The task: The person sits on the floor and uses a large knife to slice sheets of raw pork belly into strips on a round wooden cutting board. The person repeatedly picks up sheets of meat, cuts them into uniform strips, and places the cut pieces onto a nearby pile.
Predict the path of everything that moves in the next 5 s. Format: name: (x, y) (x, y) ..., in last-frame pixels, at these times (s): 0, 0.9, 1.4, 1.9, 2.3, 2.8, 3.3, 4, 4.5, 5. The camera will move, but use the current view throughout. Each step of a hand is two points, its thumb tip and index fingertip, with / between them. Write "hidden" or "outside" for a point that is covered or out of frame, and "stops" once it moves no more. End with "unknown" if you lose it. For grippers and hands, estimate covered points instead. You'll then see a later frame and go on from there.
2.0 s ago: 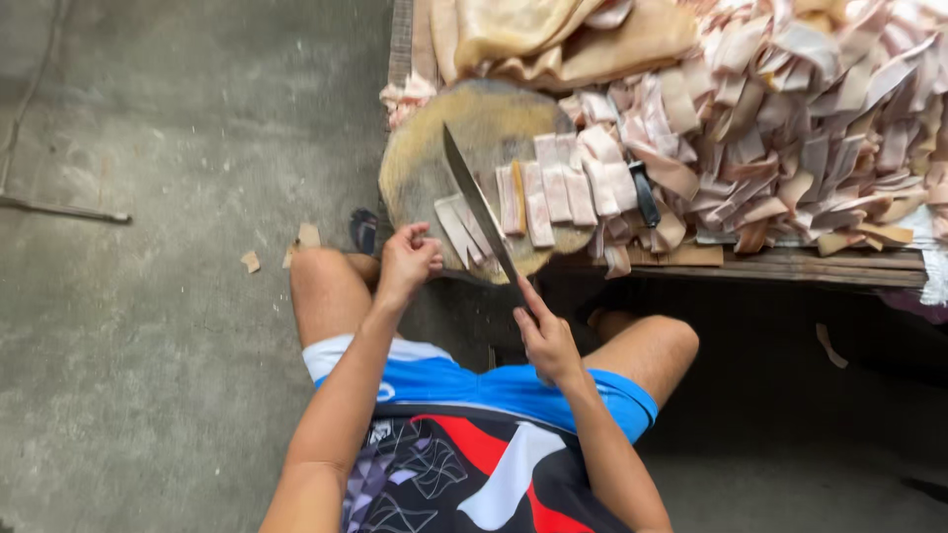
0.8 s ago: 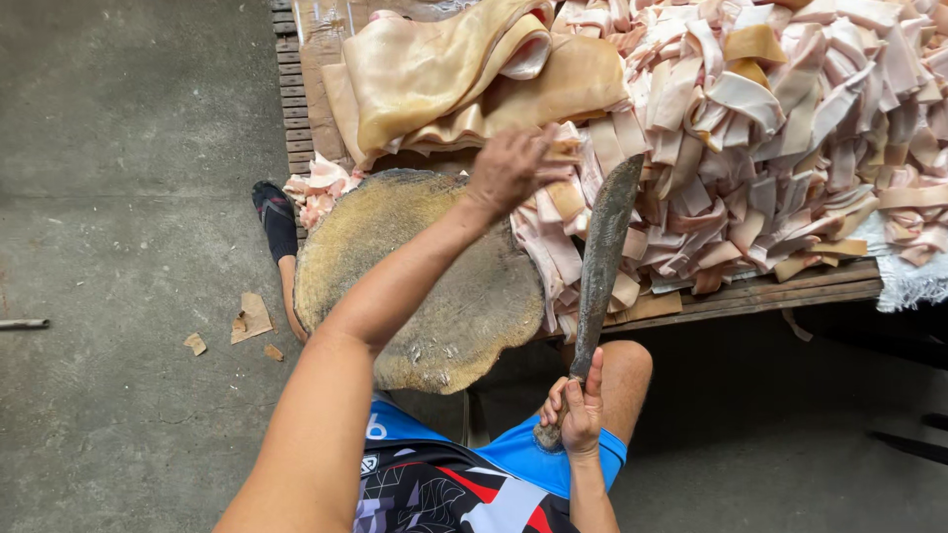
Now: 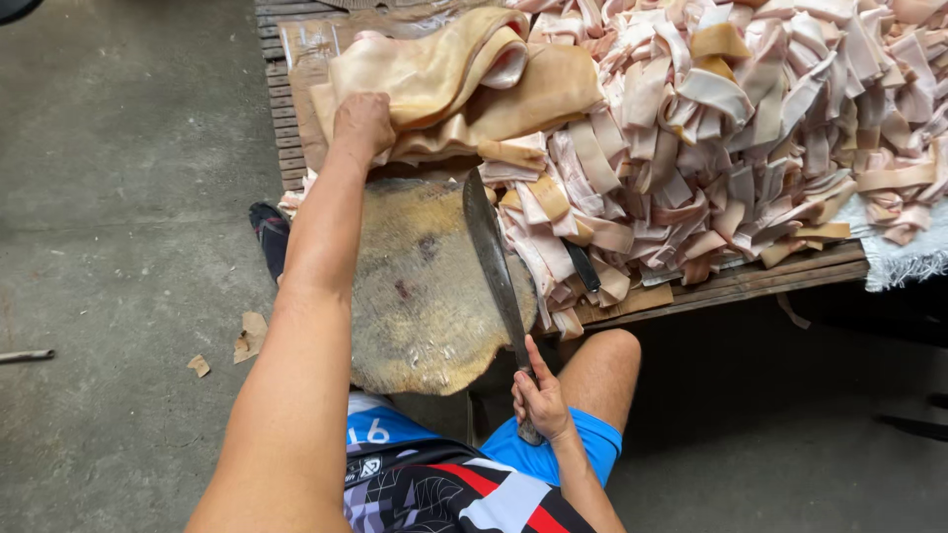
large knife: (502, 293) (507, 280) (536, 261) (580, 259) (569, 253) (559, 253) (621, 259) (433, 230) (787, 237) (455, 253)
long pork belly sheet: (427, 71) (433, 54) (435, 66) (440, 96) (406, 243) (418, 226) (580, 117) (422, 253) (410, 251) (411, 255)
left hand: (402, 144)/(383, 117) (363, 57)/(369, 47) unknown
right hand: (518, 379)/(529, 339) (522, 367)/(534, 328) (541, 348)/(556, 309) (574, 345)/(590, 310) (569, 345)/(584, 307) (560, 336)/(575, 298) (604, 339)/(621, 306) (492, 324)/(487, 290) (575, 389)/(589, 351) (506, 330)/(503, 296)

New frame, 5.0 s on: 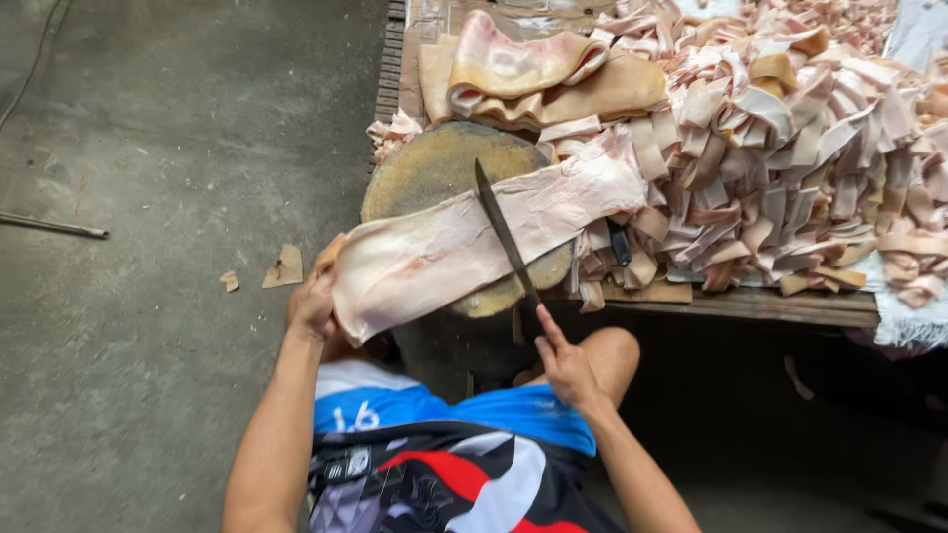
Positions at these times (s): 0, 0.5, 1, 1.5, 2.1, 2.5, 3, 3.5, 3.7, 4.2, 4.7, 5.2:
large knife: (510, 249) (506, 243) (485, 218) (674, 204) (544, 211) (456, 229) (620, 179) (500, 230) (516, 217) (493, 241) (490, 223) (698, 213)
long pork belly sheet: (477, 237) (468, 240) (415, 258) (420, 256) (416, 258) (406, 259) (417, 253) (425, 256) (410, 265) (407, 260) (436, 248) (437, 247)
left hand: (335, 259)/(342, 239) (330, 259)/(341, 245) (339, 249)/(350, 232) (342, 254)/(348, 232) (353, 242)/(361, 232) (343, 249)/(347, 233) (345, 252)/(349, 230) (358, 247)/(364, 232) (341, 259)/(350, 244) (347, 250)/(354, 237) (387, 231)/(395, 220) (375, 235)/(383, 221)
right hand: (538, 329)/(544, 294) (532, 333)/(540, 302) (507, 338)/(515, 304) (582, 353)/(570, 338) (543, 314)/(556, 280) (492, 321)/(492, 288) (527, 334)/(529, 315) (515, 324)/(525, 288) (528, 336)/(543, 295) (516, 336)/(522, 304) (509, 323)/(519, 286) (556, 353)/(567, 325)

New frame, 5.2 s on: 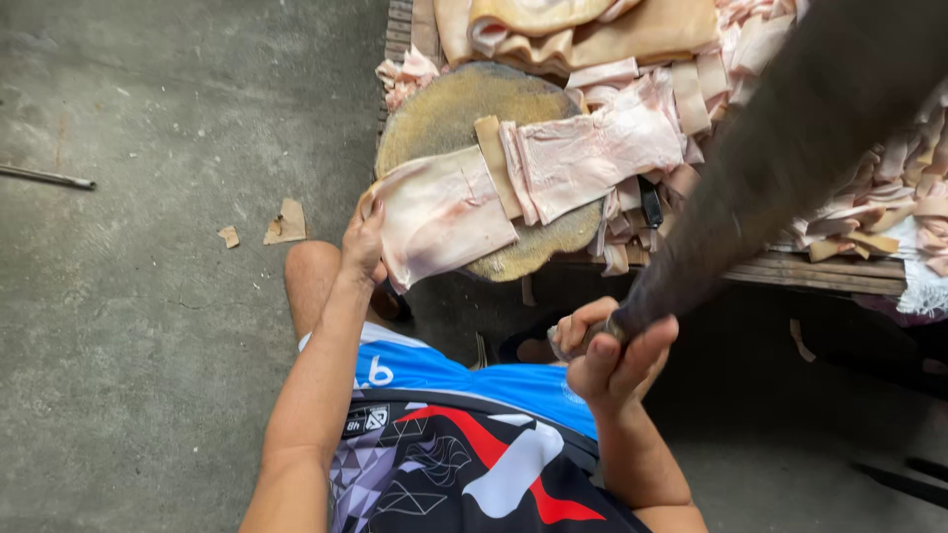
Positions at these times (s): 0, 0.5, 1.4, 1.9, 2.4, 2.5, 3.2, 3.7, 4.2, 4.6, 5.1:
large knife: (741, 192) (539, 193) (720, 184) (507, 197) (479, 199) (481, 187) (469, 195) (489, 199) (527, 175) (482, 200) (509, 173)
left hand: (380, 202)/(388, 187) (393, 195)/(399, 182) (403, 202)/(406, 191) (409, 197)/(412, 183) (415, 201)/(416, 195) (415, 197)/(416, 190) (412, 198)/(415, 195) (405, 209)/(408, 205) (430, 196)/(427, 190) (426, 204)/(425, 205) (452, 228)/(440, 217)
right hand: (574, 335)/(589, 307) (541, 291)/(556, 257) (593, 349)/(602, 324) (524, 291)/(530, 257) (498, 298)/(506, 261) (503, 295)/(511, 256) (504, 303)/(504, 271) (512, 337)/(523, 305) (533, 302)/(549, 261) (490, 314)/(499, 280) (516, 288)/(529, 247)

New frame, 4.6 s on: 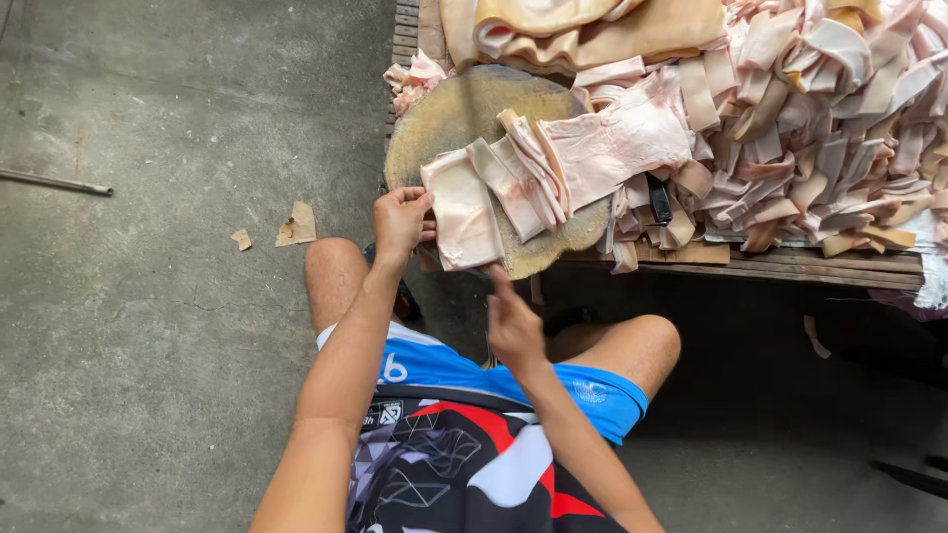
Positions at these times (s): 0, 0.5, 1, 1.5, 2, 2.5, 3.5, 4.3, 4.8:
large knife: (483, 185) (511, 158) (467, 189) (476, 184) (475, 204) (457, 216) (614, 211) (655, 206) (683, 222)
long pork belly sheet: (462, 210) (464, 203) (457, 202) (463, 196) (401, 237) (405, 245) hidden hidden hidden
bunch of pork strips: (524, 178) (524, 178) (524, 178) (524, 178) (524, 178) (524, 178) (545, 198) (507, 181) (597, 103)
left hand: (430, 193)/(429, 194) (456, 216)/(444, 205) (409, 218)/(410, 220) (489, 226)/(477, 235) (401, 241)/(412, 231) (406, 253)/(414, 236) (466, 225)/(555, 185) (476, 175)/(469, 166) (573, 106)/(588, 113)
right hand: (493, 299)/(501, 265) (519, 274)/(531, 233) (493, 297)/(498, 268) (494, 278)/(504, 242) (503, 311)/(514, 269) (485, 310)/(502, 266) (588, 288)/(577, 293) (605, 294)/(596, 298) (618, 302)/(609, 308)

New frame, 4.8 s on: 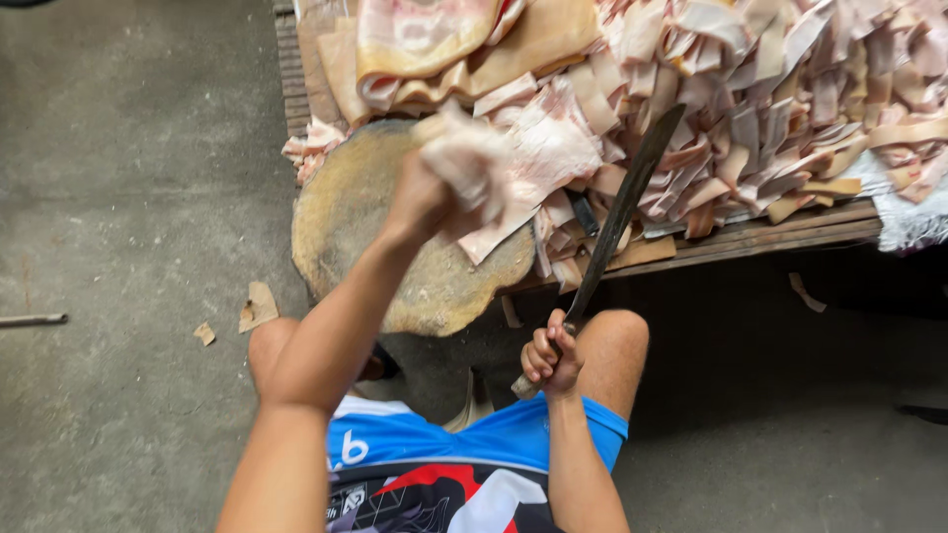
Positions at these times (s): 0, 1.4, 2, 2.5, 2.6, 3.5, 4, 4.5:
large knife: (613, 234) (527, 251) (516, 251) (474, 268) (472, 272) (463, 277) (456, 267) (439, 241)
short pork belly piece: (539, 160) (389, 274) (386, 282) (384, 283) (380, 283) (385, 284) (386, 285) (396, 270)
bunch of pork strips: (462, 160) (673, 59) stops
left hand: (463, 148)/(480, 151) (455, 243)/(442, 214) (451, 194)/(443, 202) (428, 208)/(431, 213) (425, 208)/(428, 215) (422, 215)/(422, 219) (409, 216)/(413, 219) (394, 219)/(398, 219)
right hand: (564, 330)/(557, 336) (511, 330)/(514, 335) (507, 331)/(512, 336) (512, 380)/(514, 354) (511, 389)/(517, 353) (507, 388)/(513, 351) (502, 373)/(500, 338) (487, 342)/(488, 308)

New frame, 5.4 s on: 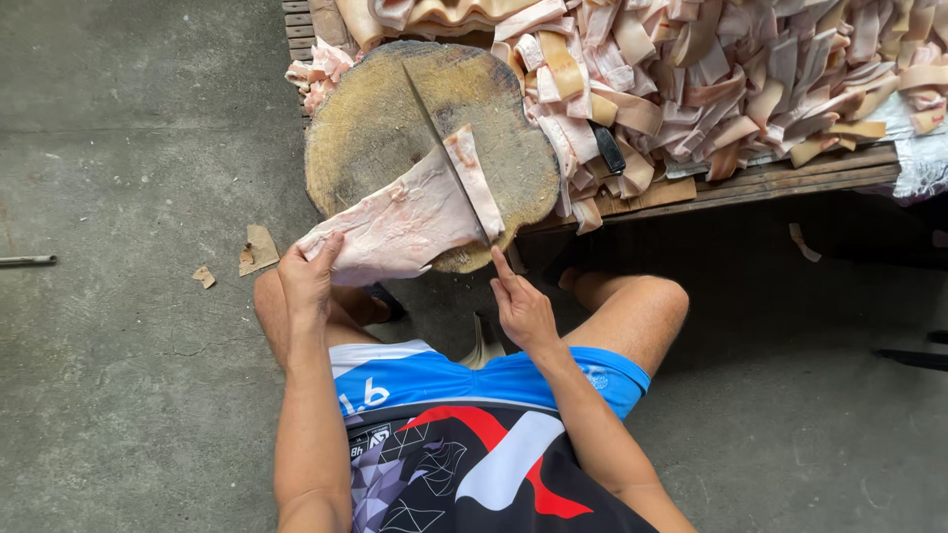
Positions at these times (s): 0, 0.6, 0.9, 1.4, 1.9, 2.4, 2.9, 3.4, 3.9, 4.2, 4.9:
large knife: (456, 175) (460, 155) (556, 95) (488, 147) (440, 171) (444, 173) (503, 134) (484, 111) (465, 142) (463, 156) (444, 176)
short pork belly piece: (403, 222) (409, 210) (412, 199) (397, 208) (399, 213) (403, 212) (432, 201) (423, 212) (411, 204) (426, 213) (422, 212)
left hand: (337, 233)/(324, 228) (344, 217)/(349, 207) (345, 216)/(353, 210) (336, 211)/(339, 203) (347, 215)/(352, 204) (350, 213)/(354, 197) (387, 181)/(389, 173) (376, 200)/(380, 190) (375, 197)/(379, 189) (391, 194)/(393, 188) (387, 198)/(386, 189)
right hand: (497, 284)/(500, 247) (489, 261)/(489, 223) (555, 296)/(581, 254) (523, 246)/(528, 209) (479, 273)/(479, 233) (496, 283)/(499, 251) (523, 251)/(535, 208) (532, 291)/(548, 248) (511, 262)/(512, 225) (498, 271)/(503, 233) (495, 283)/(493, 249)

